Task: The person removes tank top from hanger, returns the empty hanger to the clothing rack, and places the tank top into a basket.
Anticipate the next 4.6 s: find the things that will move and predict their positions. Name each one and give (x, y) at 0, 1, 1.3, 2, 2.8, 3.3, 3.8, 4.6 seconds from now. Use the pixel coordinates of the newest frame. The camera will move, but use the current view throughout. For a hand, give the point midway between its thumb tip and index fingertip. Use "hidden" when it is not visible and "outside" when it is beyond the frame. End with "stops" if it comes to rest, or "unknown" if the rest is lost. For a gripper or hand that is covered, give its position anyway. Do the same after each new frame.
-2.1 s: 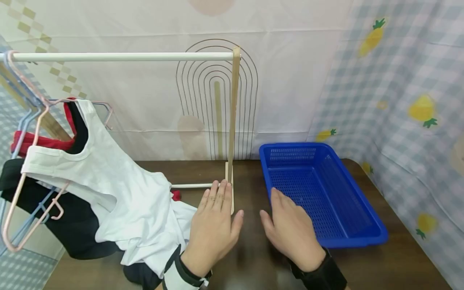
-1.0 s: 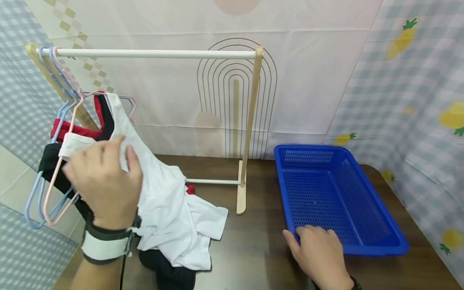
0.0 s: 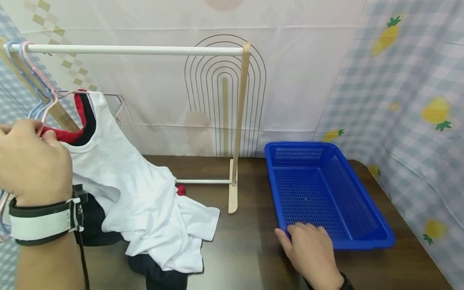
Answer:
white tank top: (138, 187) (142, 186) (145, 192) (163, 216) (172, 225) (185, 220) (191, 219) (191, 223)
pink hanger: (51, 109) (77, 95) (101, 111) (130, 174) (166, 205) (201, 199) (213, 204) (192, 203)
left hand: (39, 125) (53, 121) (72, 137) (96, 200) (129, 226) (164, 207) (177, 211) (159, 214)
right hand: (284, 235) (285, 237) (285, 237) (284, 238) (286, 237) (282, 231) (265, 205) (293, 204)

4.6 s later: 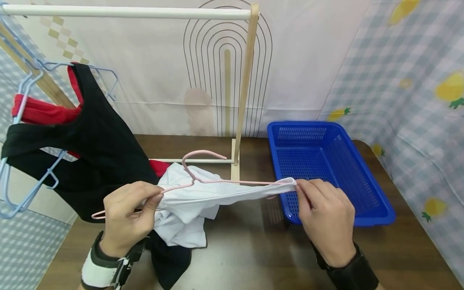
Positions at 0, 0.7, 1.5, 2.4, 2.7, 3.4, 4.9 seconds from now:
white tank top: (196, 201) (193, 199) (194, 199) (190, 203) (187, 204) (190, 210) (187, 207)
pink hanger: (196, 182) (184, 180) (181, 180) (176, 172) (176, 170) (194, 178) (157, 150)
left hand: (163, 193) (154, 191) (151, 193) (150, 187) (155, 186) (171, 190) (152, 175)
right hand: (298, 183) (305, 183) (304, 187) (295, 195) (288, 199) (220, 222) (207, 240)

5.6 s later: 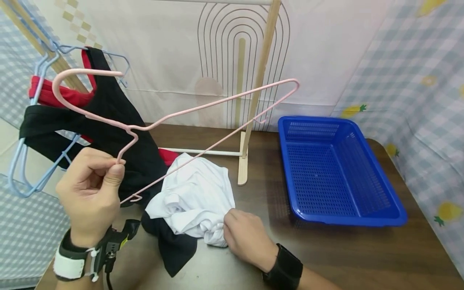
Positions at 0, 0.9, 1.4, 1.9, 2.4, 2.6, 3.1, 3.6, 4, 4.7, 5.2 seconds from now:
white tank top: (194, 198) (196, 199) (195, 198) (195, 198) (195, 197) (196, 198) (198, 197) (208, 198) (207, 192) stops
pink hanger: (144, 137) (111, 97) (119, 66) (126, 53) (139, 59) stops
left hand: (125, 161) (80, 134) (93, 98) (103, 84) (117, 85) (116, 85) (148, 113) (204, 170) (201, 183) (201, 189) (198, 190)
right hand: (229, 228) (239, 225) (242, 226) (242, 226) (242, 226) (242, 225) (240, 215) (227, 197) (220, 200) (222, 199) (224, 196)

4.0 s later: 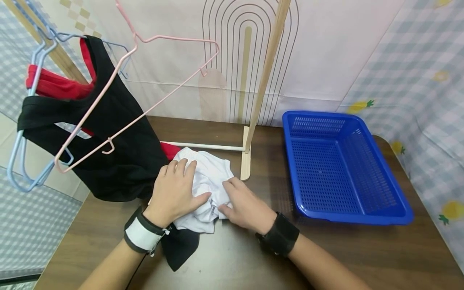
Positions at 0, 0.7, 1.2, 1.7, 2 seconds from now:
white tank top: (209, 187) (207, 190) (209, 189) (223, 178) (247, 160)
left hand: (203, 178) (203, 184) (201, 184) (221, 171) (245, 158)
right hand: (222, 194) (224, 194) (226, 191) (237, 179) (261, 163)

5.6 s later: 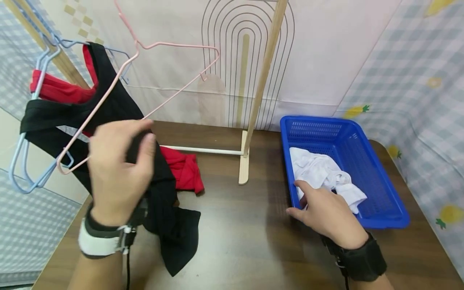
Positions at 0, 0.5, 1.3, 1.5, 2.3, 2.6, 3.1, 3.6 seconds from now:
black tank top: (152, 173) (152, 173) (125, 150) (126, 149) (123, 151) (124, 163) (133, 182) (135, 190)
light blue hanger: (57, 52) (57, 52) (56, 52) (56, 52) (44, 53) (53, 79) (73, 148) (82, 171)
left hand: (153, 126) (19, 87) (27, 93) (26, 93) (6, 109) (17, 143) (38, 208) (50, 229)

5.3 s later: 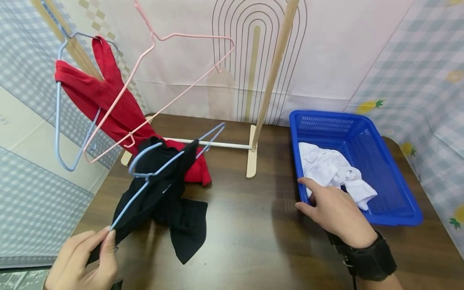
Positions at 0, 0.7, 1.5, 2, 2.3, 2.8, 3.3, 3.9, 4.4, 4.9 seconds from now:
black tank top: hidden (191, 182) (214, 185) (215, 186) (211, 183) (206, 186) (203, 187) (202, 187) (198, 192) (199, 199)
light blue hanger: hidden (221, 180) (263, 172) (260, 173) (246, 169) (221, 164) (208, 164) (203, 162) (193, 150) (216, 154)
right hand: (298, 193) (297, 193) (309, 182) (305, 168) (310, 168) (324, 166) (326, 167) (322, 172) (313, 179) (282, 196)

